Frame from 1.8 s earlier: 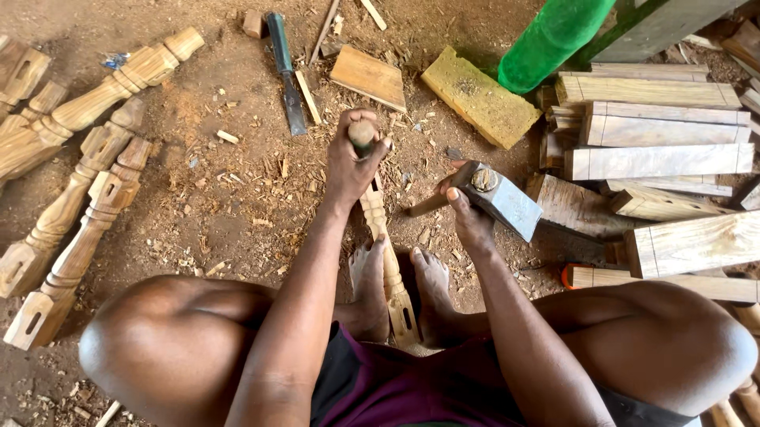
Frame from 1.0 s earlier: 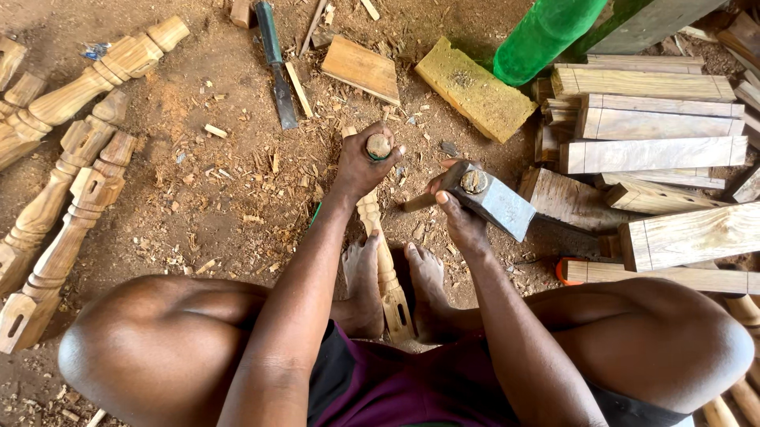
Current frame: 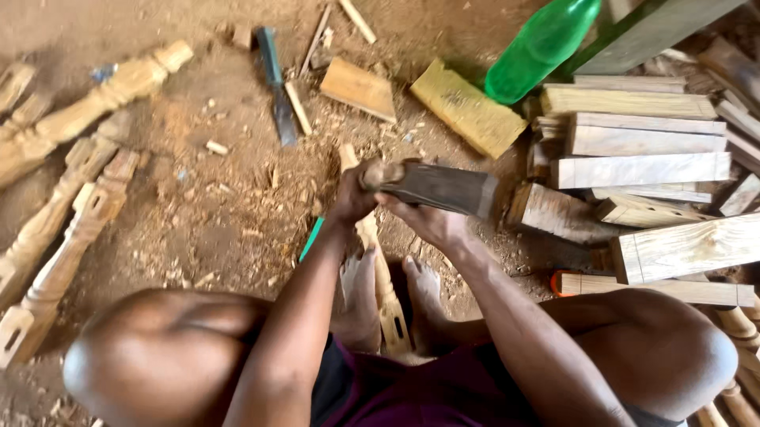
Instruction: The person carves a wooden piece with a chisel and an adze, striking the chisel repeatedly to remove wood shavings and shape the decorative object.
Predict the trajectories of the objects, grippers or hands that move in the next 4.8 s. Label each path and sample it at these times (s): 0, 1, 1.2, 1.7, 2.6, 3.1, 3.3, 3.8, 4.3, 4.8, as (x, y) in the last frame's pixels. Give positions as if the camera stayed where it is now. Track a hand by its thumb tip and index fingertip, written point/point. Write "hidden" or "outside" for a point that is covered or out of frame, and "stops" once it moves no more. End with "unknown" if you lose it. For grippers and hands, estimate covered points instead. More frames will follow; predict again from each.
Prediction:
steel adze with wooden handle: (430, 190) (441, 192) (465, 217) (432, 210) (473, 209) (460, 184) (424, 178) (451, 167) (444, 160) (446, 187)
narrow chisel with dark teal handle: (362, 185) (379, 204) (369, 178) (367, 183) (348, 164) (371, 170) (371, 168) (371, 162) hidden hidden
left hand: (396, 183)/(390, 173) (399, 197)/(396, 186) (392, 182)/(383, 159) (388, 177)/(385, 177) (379, 155)/(359, 152) (393, 167)/(380, 161) (371, 161)/(394, 161) (387, 153)/(381, 155) (411, 178)/(403, 176) (413, 180)/(407, 177)
right hand: (378, 207)/(390, 183) (386, 203)/(399, 171) (411, 210)/(436, 175) (374, 220)/(381, 192) (434, 202)/(445, 179) (393, 191)/(411, 155) (367, 190)/(377, 158) (387, 180)/(400, 148) (391, 183)/(401, 164) (385, 195)/(404, 149)

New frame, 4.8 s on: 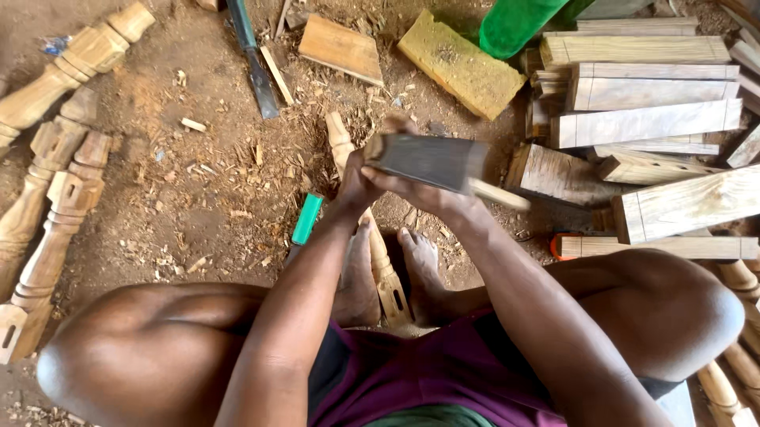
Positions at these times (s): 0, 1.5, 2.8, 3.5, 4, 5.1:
steel adze with wooden handle: (430, 165) (482, 157) (473, 158) (447, 152) (419, 155) (466, 157)
chisel with bright green handle: (302, 236) (317, 183) (353, 125) (380, 131) hidden (349, 121)
left hand: (398, 159)/(392, 156) (320, 184)/(309, 175) (355, 119)/(333, 113) (369, 126)/(361, 122) (375, 154)/(359, 143) (356, 115)/(342, 116)
right hand: (366, 178)/(383, 128) (435, 145)/(443, 124) (423, 150)/(435, 126) (382, 169)/(399, 121) (370, 169)/(380, 132) (409, 161)/(420, 141)

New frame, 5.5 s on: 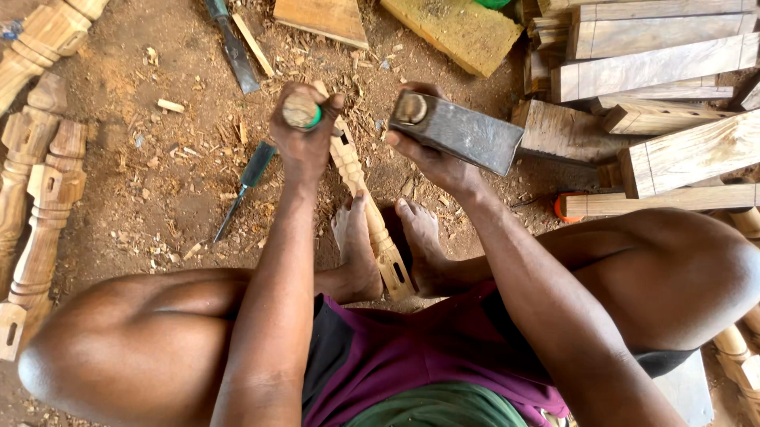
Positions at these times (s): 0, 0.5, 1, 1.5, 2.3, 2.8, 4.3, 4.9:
steel adze with wooden handle: (451, 130) (397, 122) (439, 130) (470, 90) (430, 58) (380, 3) (481, 108) (493, 113)
chisel with bright green handle: (303, 115) (322, 122) (341, 129) (305, 87) (306, 125) (347, 118) (334, 95) (331, 106)
left hand: (339, 97)/(325, 102) (331, 113)/(342, 110) (333, 105)/(344, 111) (318, 79)/(294, 59) (327, 79)/(317, 95) (356, 89)/(349, 96) (361, 86)/(347, 96) (364, 98)/(351, 100)
right hand: (388, 134)/(406, 89) (329, 142)/(337, 100) (355, 154)/(370, 101) (417, 96)/(432, 67) (397, 90)/(411, 55) (344, 86)/(361, 0) (429, 104)/(439, 76) (440, 107)/(451, 79)

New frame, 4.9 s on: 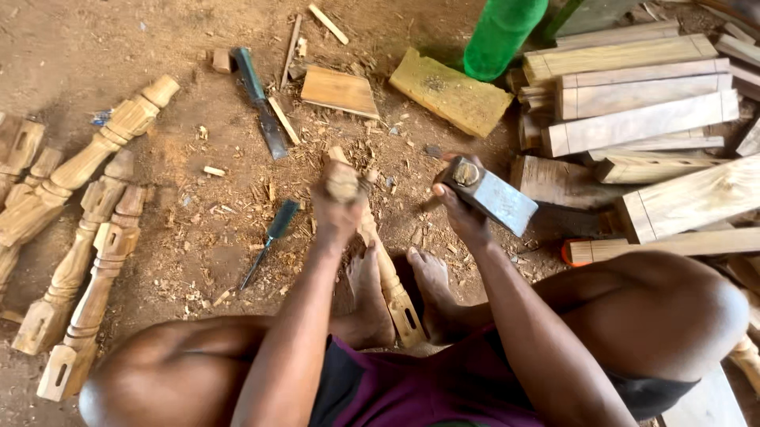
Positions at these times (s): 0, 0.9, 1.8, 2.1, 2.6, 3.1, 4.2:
steel adze with wooden handle: (482, 193) (443, 208) (456, 248) stops
chisel with bright green handle: (343, 185) (295, 273) stops
turned wooden leg with mortise slots: (375, 247) (376, 245) (379, 142) (378, 183) (378, 135) (375, 196) (364, 206)
left hand: (372, 179)/(361, 181) (383, 231)/(357, 226) (403, 222)/(397, 205) (398, 219)/(403, 217) (394, 222)/(392, 204) (391, 223)/(384, 214) (360, 215)/(382, 211)
right hand: (437, 187)/(447, 163) (431, 228)/(441, 224) (401, 237)/(410, 203) (400, 232)/(409, 203) (402, 233)/(414, 199) (397, 248)/(401, 225) (379, 274)/(403, 229)

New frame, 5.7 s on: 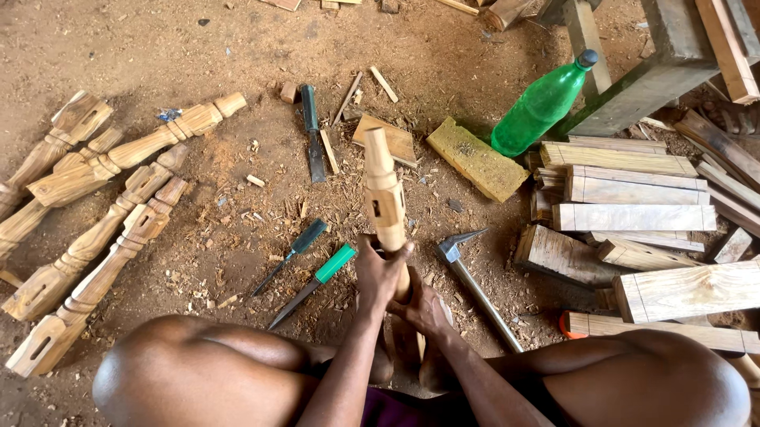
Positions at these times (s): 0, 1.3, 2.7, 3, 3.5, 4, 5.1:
steel adze with wooden handle: (471, 282) (471, 282) (456, 272) (442, 218) (441, 177) (436, 157) (383, 177)
chisel with bright green handle: (315, 283) (315, 283) (311, 284) (329, 209) (331, 179) (336, 203) hidden
turned wooden leg with mortise slots: (392, 237) (397, 287) (374, 287) stops
left hand: (407, 243)/(382, 236) (382, 242)/(360, 233) (326, 278)/(319, 258) (341, 217)/(332, 209) (355, 179)/(351, 180) (362, 191)/(354, 198) (375, 220)/(365, 218)
right hand: (386, 305)/(399, 274) (404, 301)/(407, 309) (442, 287)/(451, 285) (431, 242)/(440, 241) (414, 202)/(424, 183) (443, 191)/(433, 173) (356, 237)/(375, 218)

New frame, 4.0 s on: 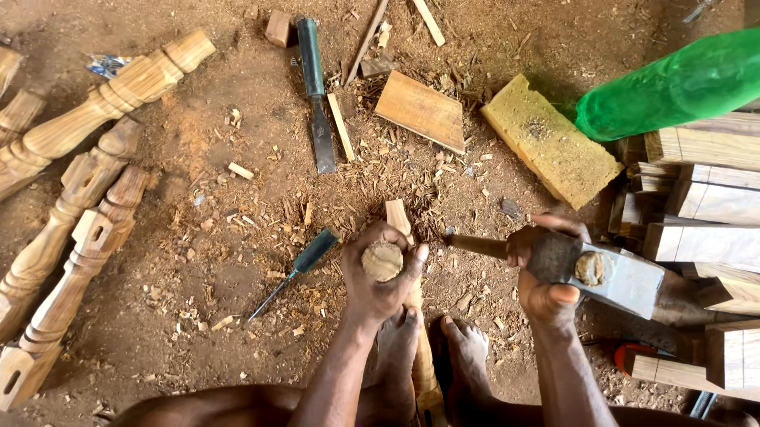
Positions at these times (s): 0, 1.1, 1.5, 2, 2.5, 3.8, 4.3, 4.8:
steel adze with wooden handle: (576, 266) (470, 285) (476, 317) (473, 326) (564, 362) (467, 307) (577, 372) (575, 365)
chisel with bright green handle: (382, 262) hidden hidden hidden (378, 260) hidden (394, 253) (397, 250)
left hand: (423, 250)/(409, 255) (438, 295)/(423, 283) (420, 257)/(403, 250) (418, 254)/(408, 237) (408, 243)/(402, 250) (420, 237)/(419, 238) (432, 242)/(421, 245) (429, 242)/(411, 240)
right hand: (564, 297)/(540, 230) (409, 320)/(436, 280) (406, 333)/(431, 294) (400, 330)/(424, 285) (497, 320)/(507, 276) (390, 294)/(424, 257) (493, 326)/(507, 271) (494, 316)/(503, 274)

